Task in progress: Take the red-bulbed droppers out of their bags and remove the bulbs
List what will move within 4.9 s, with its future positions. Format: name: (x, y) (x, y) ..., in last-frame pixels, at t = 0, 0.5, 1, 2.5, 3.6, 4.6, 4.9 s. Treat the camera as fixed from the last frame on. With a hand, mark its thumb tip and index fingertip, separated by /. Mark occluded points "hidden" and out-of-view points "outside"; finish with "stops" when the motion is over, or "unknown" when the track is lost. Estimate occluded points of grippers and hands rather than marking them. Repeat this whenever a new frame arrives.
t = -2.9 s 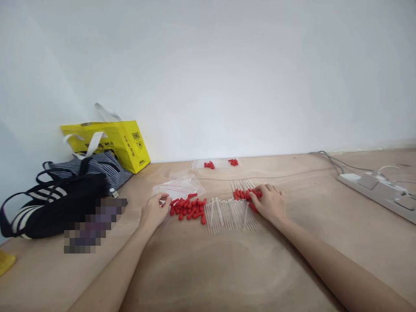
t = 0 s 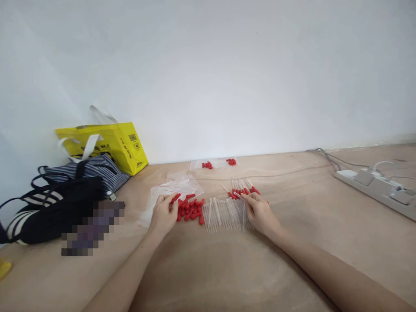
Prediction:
red rubber bulb: (176, 198) (167, 202) (171, 203) hidden hidden hidden hidden
red rubber bulb: hidden hidden hidden (226, 220) (253, 201) hidden hidden
clear dropper tube: hidden hidden hidden (219, 221) (203, 201) hidden hidden
left hand: (177, 201)/(179, 194) (176, 201)/(172, 200) (177, 200)/(177, 199) (215, 220)/(220, 220) (201, 203)/(206, 204) (208, 202)/(210, 202) (205, 212)/(208, 213)
right hand: (247, 202)/(237, 198) (239, 210)/(233, 209) (239, 216)/(236, 211) (229, 220)/(224, 219) (253, 199)/(252, 199) (244, 190)/(250, 194) (249, 188)/(250, 193)

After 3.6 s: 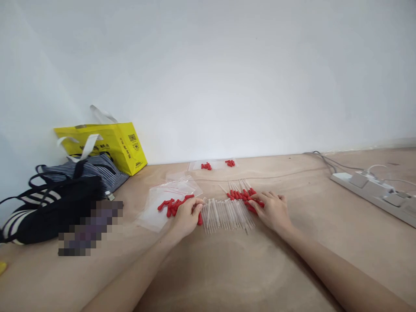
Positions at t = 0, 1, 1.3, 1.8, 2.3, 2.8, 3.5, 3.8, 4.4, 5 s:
red rubber bulb: hidden hidden hidden (230, 218) (224, 225) (245, 208) (253, 204) (253, 206) hidden hidden
clear dropper tube: hidden (246, 186) (245, 185) (219, 218) (217, 225) (204, 213) (222, 202) (221, 205) hidden hidden
red rubber bulb: hidden hidden hidden hidden hidden hidden hidden hidden (256, 188) (232, 218)
clear dropper tube: hidden hidden hidden hidden hidden hidden hidden hidden (248, 183) (221, 219)
left hand: (200, 204)/(205, 205) (207, 203)/(209, 203) (204, 213)/(207, 213) (215, 219)/(220, 215) (214, 223)/(217, 227) (201, 213)/(203, 215) (221, 204)/(221, 202) (223, 201)/(221, 197) (208, 215)/(210, 215) (220, 221)/(224, 218)
right hand: (252, 201)/(251, 201) (243, 191)/(248, 196) (248, 189)/(248, 194) (234, 218)/(233, 220) (228, 225)/(224, 225) (247, 207)/(244, 206) (252, 203)/(255, 206) (253, 202)/(255, 205) (255, 188)/(255, 191) (234, 219)/(232, 220)

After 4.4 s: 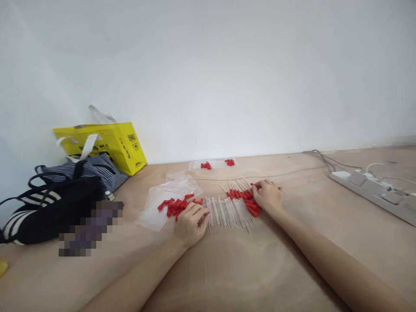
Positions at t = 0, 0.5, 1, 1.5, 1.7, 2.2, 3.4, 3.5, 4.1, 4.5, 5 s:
red rubber bulb: (255, 187) (231, 217) (228, 220) (230, 221) (238, 215) (254, 203) hidden hidden hidden hidden hidden
clear dropper tube: (248, 182) (221, 218) (220, 221) (221, 221) (216, 216) (216, 199) hidden hidden hidden hidden hidden
red rubber bulb: hidden hidden hidden hidden hidden hidden (240, 207) (238, 209) (229, 217) stops
clear dropper tube: hidden hidden hidden hidden hidden hidden (225, 204) (223, 207) (221, 217) stops
left hand: (208, 214)/(210, 214) (220, 220)/(224, 217) (214, 218)/(219, 221) (216, 218)/(219, 222) (212, 214)/(215, 216) (214, 201)/(214, 199) (212, 216)/(213, 206) (213, 217)/(213, 206) (218, 215)/(219, 218) stops
right hand: (254, 187)/(255, 190) (234, 218)/(231, 219) (231, 220)/(231, 222) (233, 222)/(233, 225) (240, 215)/(238, 216) (252, 201)/(256, 203) (240, 204)/(242, 208) (238, 208)/(240, 212) (230, 217)/(231, 219) (232, 219)/(233, 222) (235, 219)/(235, 222)

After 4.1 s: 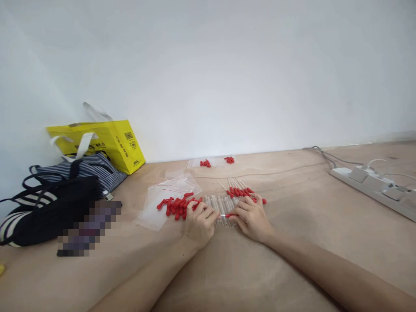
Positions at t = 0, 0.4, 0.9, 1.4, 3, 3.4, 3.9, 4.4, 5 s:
red rubber bulb: (229, 216) (230, 218) (231, 217) (250, 200) hidden hidden hidden hidden hidden
clear dropper tube: (220, 216) (221, 218) (221, 217) (202, 193) hidden hidden hidden hidden hidden
red rubber bulb: hidden hidden hidden hidden hidden (245, 199) (231, 217) (232, 220) (243, 214)
clear dropper tube: hidden hidden hidden hidden hidden (229, 198) (224, 217) (225, 220) (218, 215)
left hand: (217, 214)/(219, 217) (218, 214)/(219, 218) (216, 214)/(218, 217) (199, 197)/(202, 198) (200, 209)/(198, 215) (213, 207)/(215, 199) (220, 215)/(221, 217) (220, 217)/(221, 220) (215, 214)/(216, 218)
right hand: (229, 216)/(230, 217) (231, 218)/(233, 220) (235, 218)/(235, 221) (247, 200)/(246, 200) unknown

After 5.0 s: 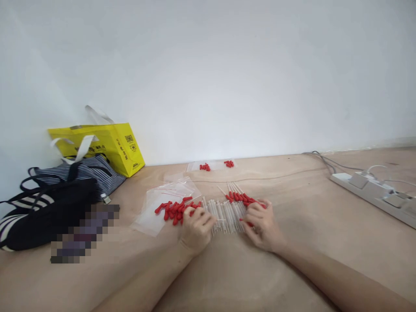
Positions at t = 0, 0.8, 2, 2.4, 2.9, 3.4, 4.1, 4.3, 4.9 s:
red rubber bulb: (243, 220) (257, 197) hidden hidden hidden hidden hidden hidden hidden
clear dropper tube: (218, 220) (204, 204) hidden hidden hidden hidden hidden hidden hidden
red rubber bulb: hidden hidden (246, 192) (244, 203) (229, 225) (230, 228) (232, 231) (246, 219) (267, 191)
clear dropper tube: hidden hidden (239, 187) (229, 200) (221, 224) (222, 228) (223, 230) (212, 221) (219, 201)
left hand: (215, 219)/(216, 223) (204, 204)/(205, 202) (197, 209)/(199, 209) (205, 214)/(207, 208) (217, 222)/(220, 225) (216, 224)/(219, 228) (217, 225)/(219, 229) (209, 220)/(213, 224) (221, 208)/(222, 203)
right hand: (245, 220)/(247, 227) (256, 199)/(253, 197) (243, 191)/(246, 196) (240, 203)/(242, 206) (227, 226)/(227, 223) (229, 230)/(231, 229) (235, 231)/(235, 234) (242, 222)/(240, 225) (264, 191)/(264, 195)

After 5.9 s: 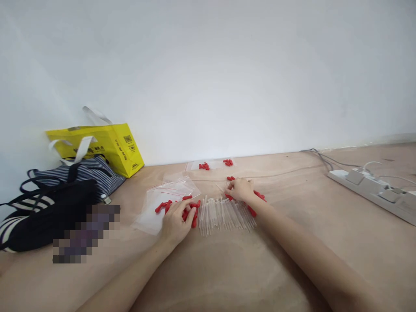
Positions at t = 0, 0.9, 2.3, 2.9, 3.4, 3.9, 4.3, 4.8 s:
red rubber bulb: (229, 194) (235, 216) (243, 202) (256, 189) hidden hidden hidden hidden
clear dropper tube: (220, 188) (223, 215) (214, 207) (220, 205) hidden hidden hidden hidden
red-bulbed dropper: hidden hidden hidden hidden hidden hidden (232, 191) (228, 216)
left hand: (194, 209)/(195, 204) (219, 221)/(221, 217) (210, 209)/(213, 211) (219, 207)/(219, 198) (208, 205)/(208, 204) (201, 209)/(202, 210) (206, 209)/(207, 206) (220, 215)/(223, 217)
right hand: (227, 191)/(230, 193) (231, 218)/(232, 220) (243, 203)/(241, 203) (254, 185)/(256, 191) (244, 186)/(247, 189) unknown

